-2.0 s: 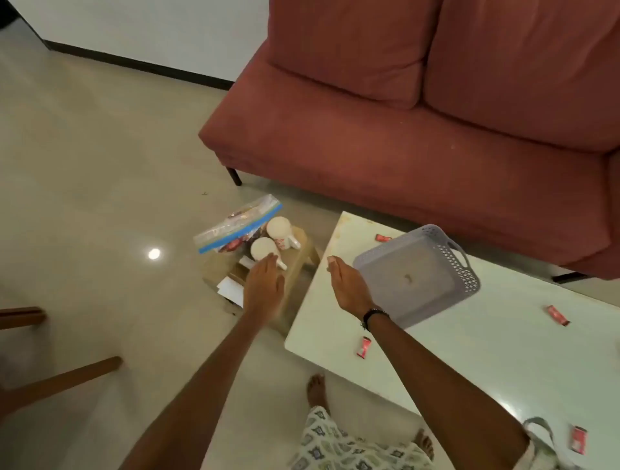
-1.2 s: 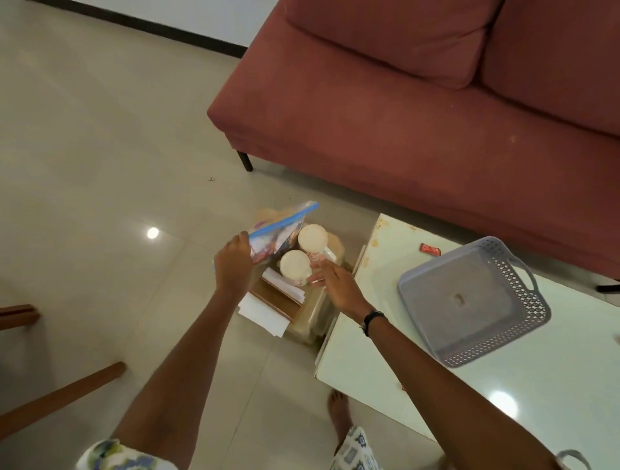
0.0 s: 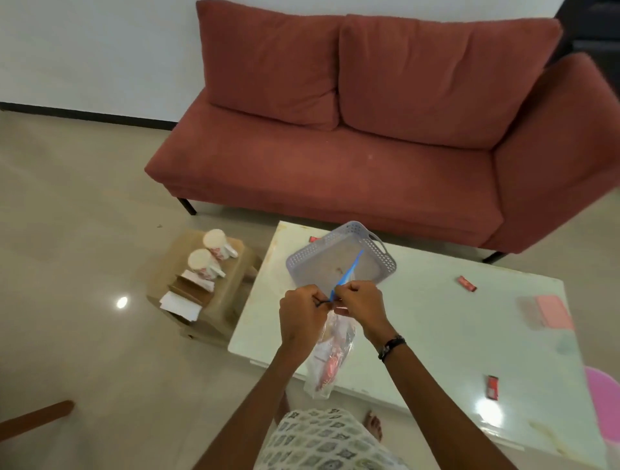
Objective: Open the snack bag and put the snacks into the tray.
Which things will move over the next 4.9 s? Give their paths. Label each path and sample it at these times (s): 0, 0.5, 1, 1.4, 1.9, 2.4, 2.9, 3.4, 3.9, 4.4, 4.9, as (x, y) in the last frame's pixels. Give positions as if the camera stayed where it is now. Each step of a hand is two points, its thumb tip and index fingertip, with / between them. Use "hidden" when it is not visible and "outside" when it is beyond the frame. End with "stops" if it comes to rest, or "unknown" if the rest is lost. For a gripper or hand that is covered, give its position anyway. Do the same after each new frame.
clear zip bag with blue seal: (331, 339) (392, 324) (387, 322) (374, 308) (366, 323) (362, 323) (356, 324) (348, 333) (362, 326) (359, 332) (359, 335)
left hand: (334, 301)/(328, 303) (392, 316)/(389, 311) (383, 288)/(391, 290) (358, 280)/(364, 271) (358, 282)/(359, 275) (357, 296)/(352, 284) (350, 296)/(342, 291) (364, 309)/(355, 313) (359, 297)/(354, 302) (361, 322)/(366, 339) (359, 325)/(366, 342)
right hand: (337, 294)/(336, 304) (387, 307)/(391, 317) (383, 284)/(389, 281) (368, 275)/(365, 272) (360, 279)/(356, 277) (356, 287)/(351, 284) (363, 293)/(358, 294) (354, 294)/(352, 305) (358, 315)/(362, 320) (366, 317)/(367, 328) (363, 335)/(361, 353)

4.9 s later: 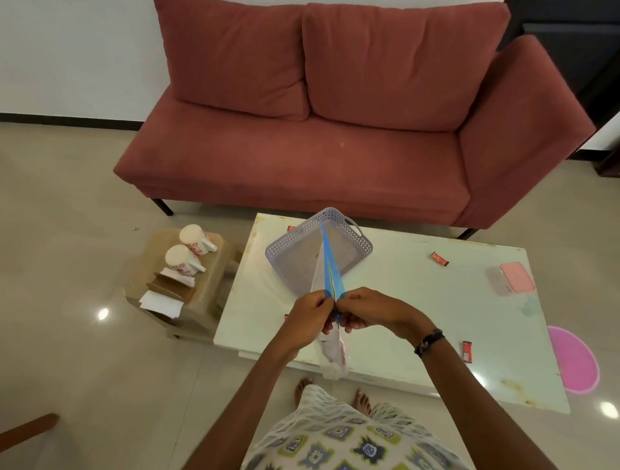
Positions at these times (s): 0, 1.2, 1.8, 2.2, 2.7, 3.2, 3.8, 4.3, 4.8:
clear zip bag with blue seal: (331, 305) (336, 287) (339, 294) (340, 299) (344, 296) (337, 319) (337, 313) (331, 315) (330, 328)
red bhujia sev packet: hidden hidden hidden hidden (345, 318) (335, 338) (333, 341) (323, 336) (310, 339)
black and white salted peanuts packet: hidden hidden hidden hidden hidden hidden (335, 306) (334, 308) (318, 324)
left hand: (330, 296)/(338, 310) (334, 284)/(337, 299) (340, 291)/(328, 301) (340, 269)/(331, 271) (338, 277)/(329, 282) (333, 279)/(327, 278) (325, 279)/(318, 284) (293, 279)/(291, 284) (299, 281)/(298, 283)
right hand: (334, 304)/(332, 319) (348, 291)/(350, 304) (340, 285)/(354, 298) (341, 286)/(349, 301) (360, 288)/(366, 296) (342, 283)/(344, 288) (345, 271)/(350, 276) (388, 282)/(390, 288) (334, 304)/(325, 301)

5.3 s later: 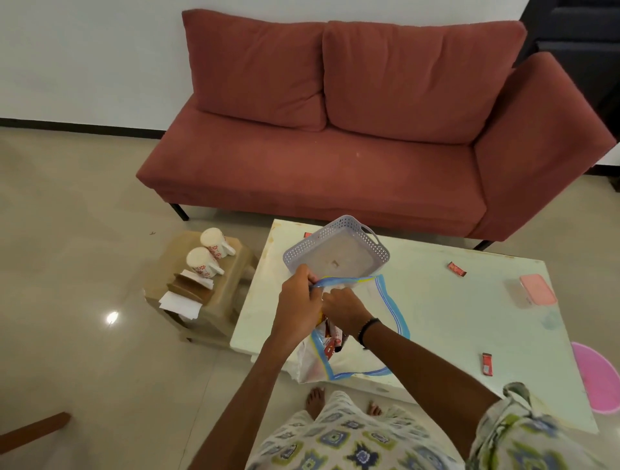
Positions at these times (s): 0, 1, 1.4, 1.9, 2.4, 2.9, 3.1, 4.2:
clear zip bag with blue seal: (347, 334) (326, 248) (341, 224) (342, 237) (341, 240) (343, 252) (342, 257) (334, 254)
yellow and maroon aloo bhujia packet: (339, 268) (341, 192) (372, 168) (357, 223) stops
red bhujia sev packet: (330, 346) (316, 276) (334, 241) (330, 243) (329, 246) (329, 256) (327, 277) (339, 231)
black and white salted peanuts packet: (338, 335) (316, 242) (329, 220) (331, 234) (330, 239) (329, 242) (328, 244) (321, 248)
left hand: (319, 279)/(317, 281) (292, 222)/(292, 224) (307, 212)/(307, 214) (312, 233)/(311, 232) (315, 240)/(314, 236) (313, 248)/(313, 247) (313, 253)/(312, 251) (309, 246)/(308, 246)
right hand: (349, 339)/(342, 330) (370, 184)/(362, 187) (394, 164)/(388, 170) (366, 224)/(365, 230) (367, 214)/(364, 214) (334, 277)/(336, 268) (323, 281)/(331, 270) (347, 227)/(347, 231)

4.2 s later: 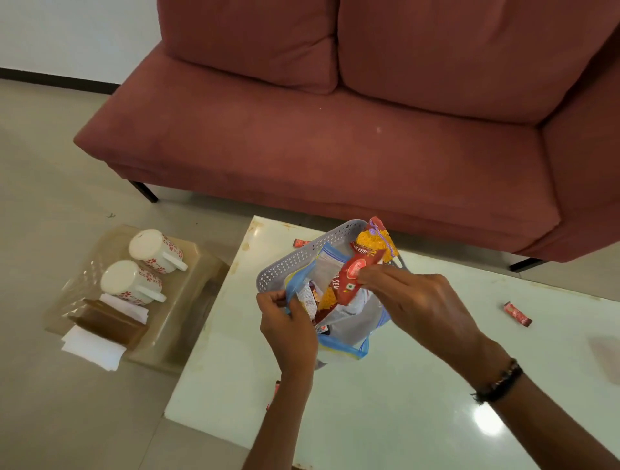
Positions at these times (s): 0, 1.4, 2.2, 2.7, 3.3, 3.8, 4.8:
clear zip bag with blue seal: (334, 312) (356, 299) (350, 313) (338, 325) (318, 311) (331, 288) (318, 284)
red bhujia sev packet: (347, 284) (396, 277) stops
black and white salted peanuts packet: (311, 298) (342, 298) (330, 307) (320, 310) (327, 277) (327, 273) (364, 260)
left hand: (289, 292)/(285, 293) (310, 281)/(308, 279) (304, 294)/(302, 294) (292, 305)/(291, 303) (275, 298)/(273, 300) (284, 275)/(277, 276) (281, 269)/(278, 274)
right hand: (366, 279)/(363, 280) (412, 277)/(400, 272) (334, 314)/(337, 299) (322, 323)/(335, 297) (355, 315)/(352, 285) (393, 266)/(366, 271) (394, 259)/(382, 266)

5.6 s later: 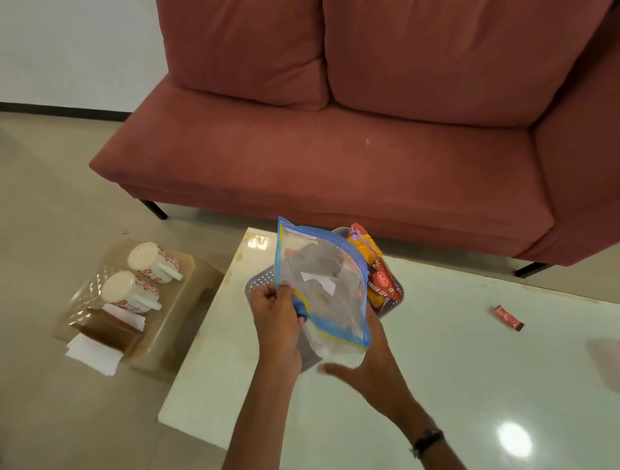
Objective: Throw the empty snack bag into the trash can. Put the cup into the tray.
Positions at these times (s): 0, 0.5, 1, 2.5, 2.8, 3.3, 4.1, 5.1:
clear zip bag with blue seal: (325, 291) (408, 376) outside outside outside outside hidden hidden
left hand: (287, 282)/(285, 291) (351, 394)/(320, 356) outside outside outside outside outside (86, 402)/(85, 396)
right hand: (319, 363)/(341, 307) (468, 354)/(448, 342) outside outside outside outside outside (140, 343)/(138, 363)

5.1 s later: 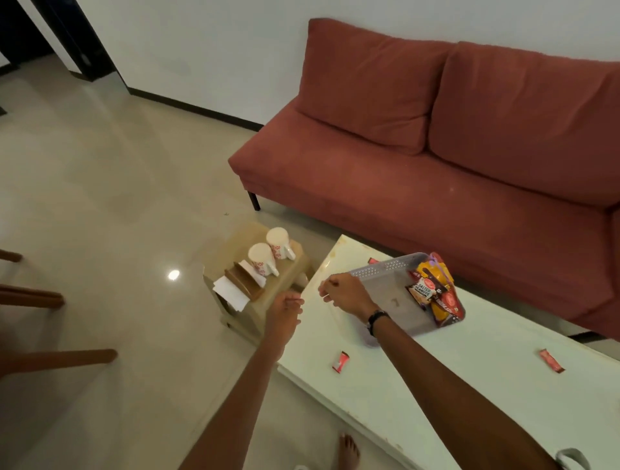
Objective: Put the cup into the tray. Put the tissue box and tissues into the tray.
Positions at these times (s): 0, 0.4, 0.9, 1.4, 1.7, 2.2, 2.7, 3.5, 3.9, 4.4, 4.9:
white mug with red flowers: (262, 259) (262, 259) (262, 259) (264, 252) (300, 246) (388, 278) (395, 285) stops
white mug with red flowers: (280, 243) (280, 243) (280, 243) (284, 241) (324, 245) (413, 296) (412, 312) stops
left hand: (298, 306)/(303, 301) (277, 277)/(275, 273) (280, 269)/(273, 266) (277, 263)/(279, 264) (300, 262)/(302, 266) (374, 286)/(377, 289) (379, 291)/(380, 296) (360, 292)/(363, 285) (287, 288)/(291, 281) (236, 280)/(228, 276) (246, 277)/(237, 266)
right hand: (328, 284)/(320, 295) (296, 257)/(294, 264) (291, 255)/(291, 249) (288, 256)/(287, 256) (318, 263)/(320, 270) (393, 306)/(390, 309) (391, 314)/(390, 314) (374, 318)/(379, 314) (305, 278)/(298, 275) (250, 274)/(250, 271) (257, 271)/(253, 270)

